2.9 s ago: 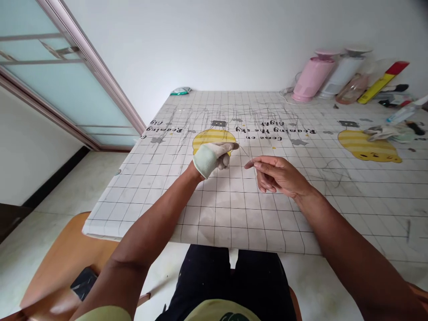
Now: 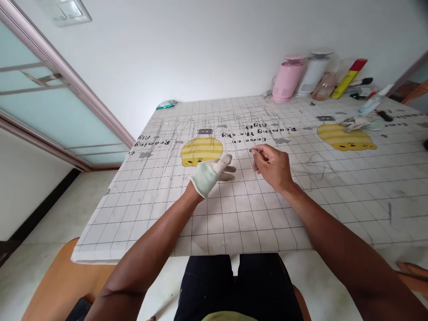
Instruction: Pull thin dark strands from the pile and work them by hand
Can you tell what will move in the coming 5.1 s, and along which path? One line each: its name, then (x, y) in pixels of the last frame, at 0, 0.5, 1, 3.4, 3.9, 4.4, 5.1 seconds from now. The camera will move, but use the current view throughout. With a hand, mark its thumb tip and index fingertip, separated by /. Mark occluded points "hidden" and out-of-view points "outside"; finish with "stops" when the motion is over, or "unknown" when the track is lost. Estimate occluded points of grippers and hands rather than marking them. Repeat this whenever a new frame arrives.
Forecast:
thin dark strand: (252, 153) (241, 158) (259, 160) (287, 166) (286, 163) (279, 161) (235, 170)
left hand: (234, 155)/(235, 165) (225, 147)/(225, 158) (244, 180)/(246, 182) unknown
right hand: (252, 150)/(249, 155) (243, 157)/(242, 163) (261, 142)/(264, 147) (337, 156)/(338, 156) (340, 142)/(340, 144) (320, 141)/(322, 146) (239, 171)/(240, 178)

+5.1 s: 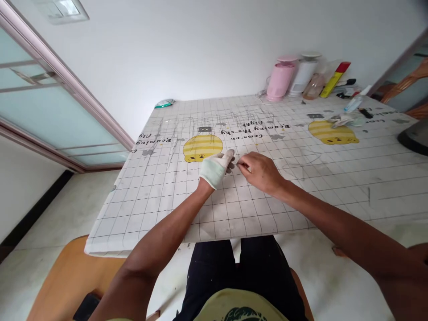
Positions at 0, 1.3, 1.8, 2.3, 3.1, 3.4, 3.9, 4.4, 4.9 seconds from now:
thin dark strand: (236, 162) (231, 152) (232, 156) (230, 154) (228, 154) (227, 157) (227, 162) (225, 163) (222, 160)
left hand: (232, 150)/(234, 162) (227, 155)/(231, 154) (230, 164)/(233, 166) (225, 155)/(231, 154) (223, 150)/(226, 154) (220, 151)/(222, 156) (221, 157)/(222, 162) (223, 161)/(222, 167) (213, 154)/(215, 157)
right hand: (240, 164)/(241, 170) (232, 153)/(237, 163) (231, 156)/(239, 167) (237, 153)/(233, 156) (233, 155)/(233, 156) (232, 159)/(230, 162) (232, 167)/(230, 168) (231, 170)/(222, 163) (230, 170)/(224, 165)

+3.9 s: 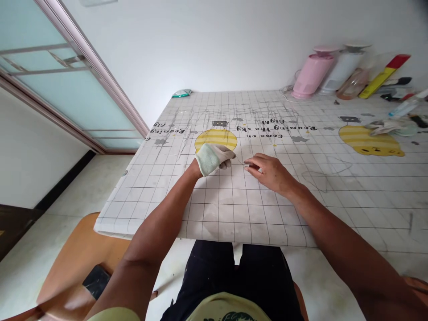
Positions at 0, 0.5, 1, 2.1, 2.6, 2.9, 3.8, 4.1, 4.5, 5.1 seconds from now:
thin dark strand: (241, 160) (238, 161) (236, 158) (239, 160) (241, 145) (254, 143) (267, 137) (261, 139) (266, 138) (281, 149)
left hand: (234, 155)/(235, 160) (236, 160)/(234, 166) (226, 150)/(228, 154) (228, 154)/(230, 155) (213, 131)/(217, 140) (221, 139)/(223, 150) (223, 141)/(225, 150) (222, 142)/(225, 151) (222, 142)/(224, 150) (227, 146)/(228, 154)
right hand: (246, 167)/(242, 168) (244, 170)/(234, 161) (242, 169)/(237, 164) (245, 164)/(246, 172) (263, 152)/(263, 158) (282, 145)/(282, 152) (310, 136)/(306, 138) (301, 135)/(299, 137) (316, 134)/(316, 137) (344, 159)/(339, 160)

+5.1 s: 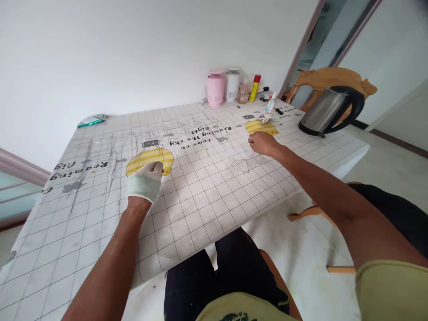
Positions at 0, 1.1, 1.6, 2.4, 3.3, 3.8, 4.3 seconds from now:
thin dark strand: (209, 153) (213, 157) (214, 151) (174, 164) stops
left hand: (159, 166)/(164, 174) (162, 168)/(166, 177) (188, 176)/(189, 161) (170, 165)/(177, 166) (170, 168)/(176, 176) stops
right hand: (250, 147)/(249, 148) (255, 148)/(255, 148) (221, 152)/(220, 153) (176, 159)/(179, 164) (173, 169)/(175, 173) (177, 169)/(187, 178) (175, 169)/(177, 174)

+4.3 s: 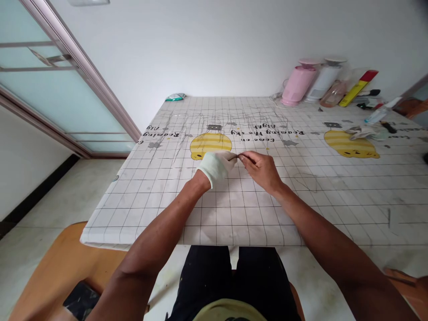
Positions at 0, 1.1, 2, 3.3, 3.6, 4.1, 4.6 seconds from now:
thin dark strand: (238, 155) (237, 155) (236, 160) (245, 155) (249, 152) (262, 141) (262, 143)
left hand: (234, 158)/(236, 165) (229, 150)/(231, 155) (225, 151)/(228, 157) (198, 124)/(210, 139) (200, 128)/(210, 139) (208, 134)/(215, 142) (211, 137)/(217, 145)
right hand: (240, 157)/(239, 163) (246, 159)/(239, 161) (245, 167)/(239, 167) (253, 159)/(248, 159) (258, 155)/(253, 156) (315, 144)/(311, 149) (309, 144)/(307, 148)

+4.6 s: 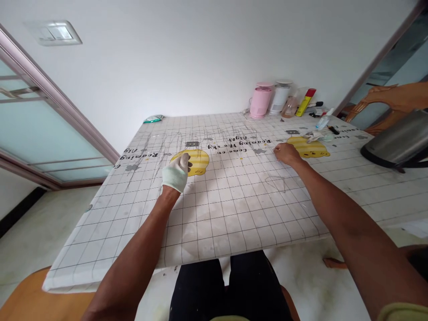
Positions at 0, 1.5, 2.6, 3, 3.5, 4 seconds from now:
thin dark strand: (234, 154) (220, 177) stops
left hand: (185, 155)/(193, 162) (215, 183)/(217, 181) stops
right hand: (275, 151)/(274, 154) (219, 183)/(220, 188) stops

